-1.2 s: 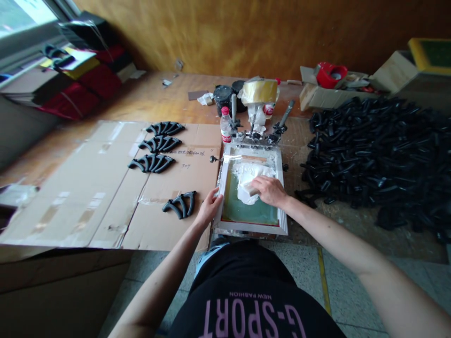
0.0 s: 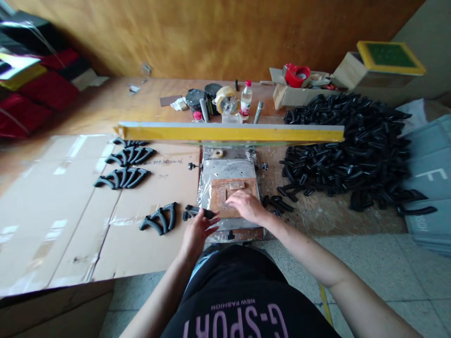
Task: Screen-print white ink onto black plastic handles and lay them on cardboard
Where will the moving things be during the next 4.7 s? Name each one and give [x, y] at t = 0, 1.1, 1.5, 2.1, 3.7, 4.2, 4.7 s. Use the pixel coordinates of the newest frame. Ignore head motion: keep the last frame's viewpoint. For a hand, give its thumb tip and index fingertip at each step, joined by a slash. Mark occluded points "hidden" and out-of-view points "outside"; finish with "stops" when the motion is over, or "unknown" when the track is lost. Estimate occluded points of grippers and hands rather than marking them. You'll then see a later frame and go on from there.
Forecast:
hinged screen-printing frame: [229, 138] [242, 170] [234, 193] [235, 192] [243, 131] [243, 131] [237, 190]
ink-covered squeegee: hidden [226, 136] [225, 173] [227, 201] hidden hidden [229, 150]
black plastic handle: [199, 213] [143, 231] stops
black plastic handle: hidden [234, 196] hidden hidden [140, 240] stops
black plastic handle: hidden hidden hidden hidden [276, 188] [233, 193] hidden
left hand: [202, 211]/[210, 215] [159, 164]/[185, 161] [203, 203]/[199, 196] [201, 203]/[200, 197] [146, 233]/[154, 241] [159, 183]/[168, 190] [177, 186]/[191, 182]

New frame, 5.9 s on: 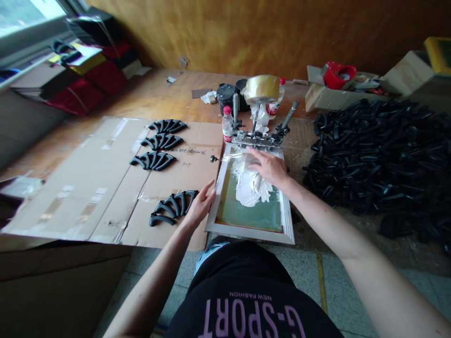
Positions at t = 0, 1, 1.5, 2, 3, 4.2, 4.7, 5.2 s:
hinged screen-printing frame: [252, 192] [226, 144] stops
ink-covered squeegee: [252, 161] hidden hidden hidden hidden [260, 125] stops
black plastic handle: [193, 199] [193, 199] [186, 195] [174, 197] [174, 195] [157, 182] stops
black plastic handle: [185, 202] [185, 202] [178, 199] [166, 200] [168, 198] [149, 181] stops
black plastic handle: [176, 205] [176, 205] [176, 205] [159, 203] [158, 200] [143, 181] stops
black plastic handle: [168, 209] [168, 209] [166, 211] [152, 208] [144, 206] [135, 183] stops
black plastic handle: [161, 220] [161, 220] [157, 223] [142, 220] [134, 216] [127, 186] stops
black plastic handle: hidden [201, 210] [196, 203] [191, 197] stops
left hand: [217, 191]/[214, 182] [188, 206]/[199, 213] [160, 222]/[175, 234] [147, 211]/[155, 224] [164, 212]/[156, 207] unknown
right hand: [251, 164]/[249, 149] [196, 218]/[198, 216] [179, 210]/[180, 206] [168, 212]/[170, 206] [170, 209]/[170, 203] [295, 185]/[291, 182] [378, 198]/[380, 199] [347, 183]/[353, 181]

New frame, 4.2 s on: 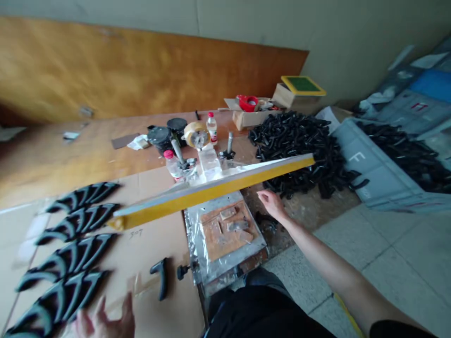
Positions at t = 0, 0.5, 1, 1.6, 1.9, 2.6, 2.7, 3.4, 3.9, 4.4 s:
hinged screen-printing frame: [215, 191] [215, 191] [215, 191] [215, 191] [215, 191] [215, 191] [215, 191] [228, 221] stops
ink-covered squeegee: [209, 161] [209, 161] [209, 161] [209, 161] [209, 161] [213, 177] [214, 180] [218, 197] [235, 229] [215, 200]
black plastic handle: hidden hidden hidden [289, 182] [281, 186] [231, 224] [226, 227] hidden hidden hidden
right hand: [260, 196]/[256, 195] [310, 177]/[311, 176] [290, 175]/[292, 171] [281, 185]/[279, 182] [274, 190]/[273, 187] [229, 226]/[230, 214] [223, 240]/[215, 220] [229, 195]/[225, 180] [236, 227]/[235, 230] [219, 202]/[211, 190]

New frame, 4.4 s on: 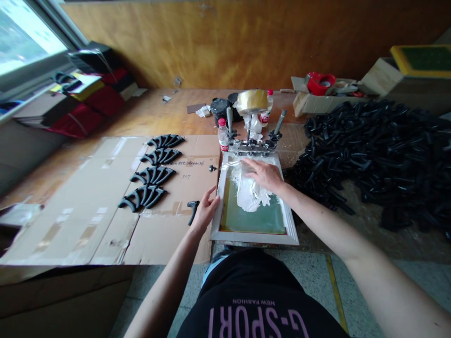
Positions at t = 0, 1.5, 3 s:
hinged screen-printing frame: [253, 198] [272, 138] [258, 194]
left hand: [220, 196]/[217, 189] [204, 169]/[205, 176] [207, 184]/[218, 185]
right hand: [250, 174]/[247, 160] [278, 194]/[271, 196] [286, 178]/[281, 178]

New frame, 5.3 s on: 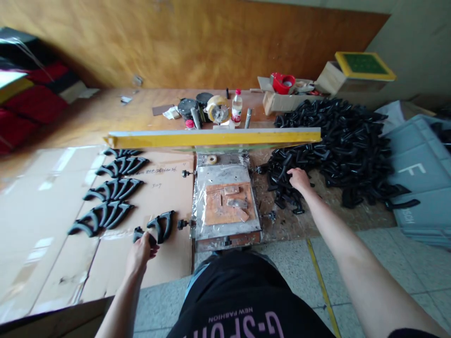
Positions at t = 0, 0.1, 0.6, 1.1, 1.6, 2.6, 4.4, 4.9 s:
hinged screen-printing frame: [215, 142] [215, 142] [215, 142] [225, 200] [226, 197] [237, 143] [232, 197] [229, 197]
ink-covered squeegee: [213, 162] [213, 162] [213, 162] [213, 162] [217, 197] hidden [221, 157] [223, 198]
black plastic handle: hidden hidden [243, 187] hidden hidden [129, 247] stops

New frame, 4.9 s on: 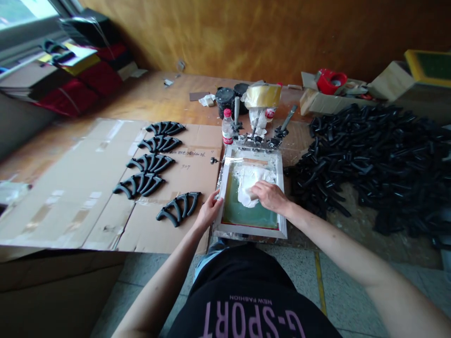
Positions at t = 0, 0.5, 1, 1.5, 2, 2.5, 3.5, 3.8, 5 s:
hinged screen-printing frame: [252, 192] [253, 191] [285, 155] [273, 135] [273, 135] [273, 135] [273, 135] [273, 135] [260, 187]
ink-covered squeegee: [252, 192] [255, 195] [264, 129] stops
black plastic handle: [195, 202] [195, 202] [195, 202] [195, 202] [191, 198] [192, 198] [148, 210] stops
black plastic handle: [185, 205] [185, 205] [185, 205] [185, 205] [182, 204] [182, 201] [138, 210] stops
black plastic handle: [177, 209] [177, 209] [177, 209] [177, 209] [173, 209] [169, 203] [129, 210] stops
black plastic handle: [168, 216] [168, 216] [168, 216] [168, 216] [167, 215] [158, 207] [119, 212] stops
black plastic handle: hidden hidden [256, 195] [213, 209] [154, 225] [145, 214] [108, 215] stops
left hand: [222, 199]/[220, 191] [222, 199]/[220, 192] [198, 139]/[219, 142] [225, 207]/[232, 211] [165, 221]/[170, 230] [179, 214]/[175, 208] [146, 223]/[131, 209] [199, 214]/[195, 204] [212, 170]/[220, 174]

